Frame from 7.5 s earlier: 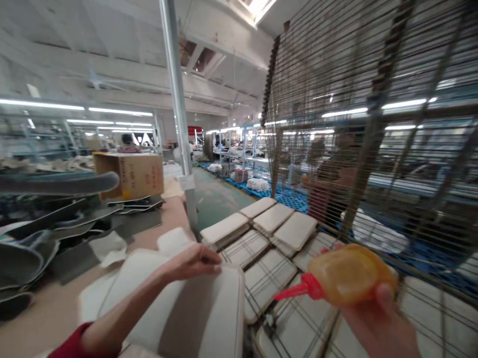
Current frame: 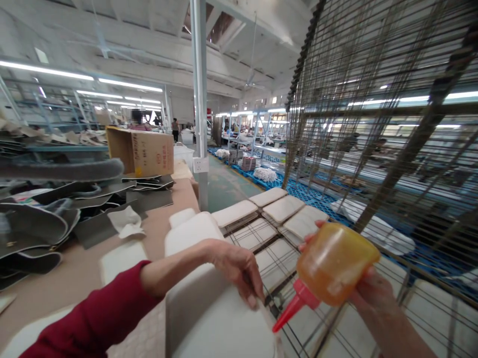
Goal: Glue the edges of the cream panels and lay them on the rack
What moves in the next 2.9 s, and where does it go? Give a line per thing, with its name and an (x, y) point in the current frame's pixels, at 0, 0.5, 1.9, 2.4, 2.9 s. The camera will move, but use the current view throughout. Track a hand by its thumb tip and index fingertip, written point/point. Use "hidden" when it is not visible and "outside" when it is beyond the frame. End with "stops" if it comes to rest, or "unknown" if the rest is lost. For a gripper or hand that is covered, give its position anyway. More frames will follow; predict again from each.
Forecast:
glue squeeze bottle with red nozzle: (334, 265) (324, 263) (340, 280) hidden hidden
cream rounded rectangular panel: (213, 313) (210, 318) (198, 323) (197, 314) (197, 315)
left hand: (257, 319)/(261, 318) (251, 325)/(262, 330) (238, 297)/(242, 297) (237, 278)/(226, 281) (236, 273)/(234, 277)
right hand: (370, 266)/(324, 226) (355, 263)/(312, 225) (365, 289)/(333, 246) unknown

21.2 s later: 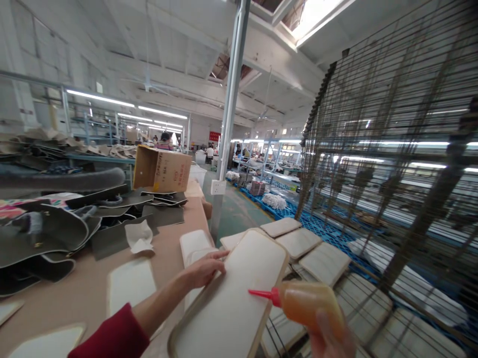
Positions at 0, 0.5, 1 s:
glue squeeze bottle with red nozzle: (308, 304) (306, 298) (305, 292)
cream rounded rectangular panel: (233, 296) (230, 297) (222, 293)
left hand: (225, 275)/(237, 253) (221, 278)/(235, 254) (214, 272)/(228, 251)

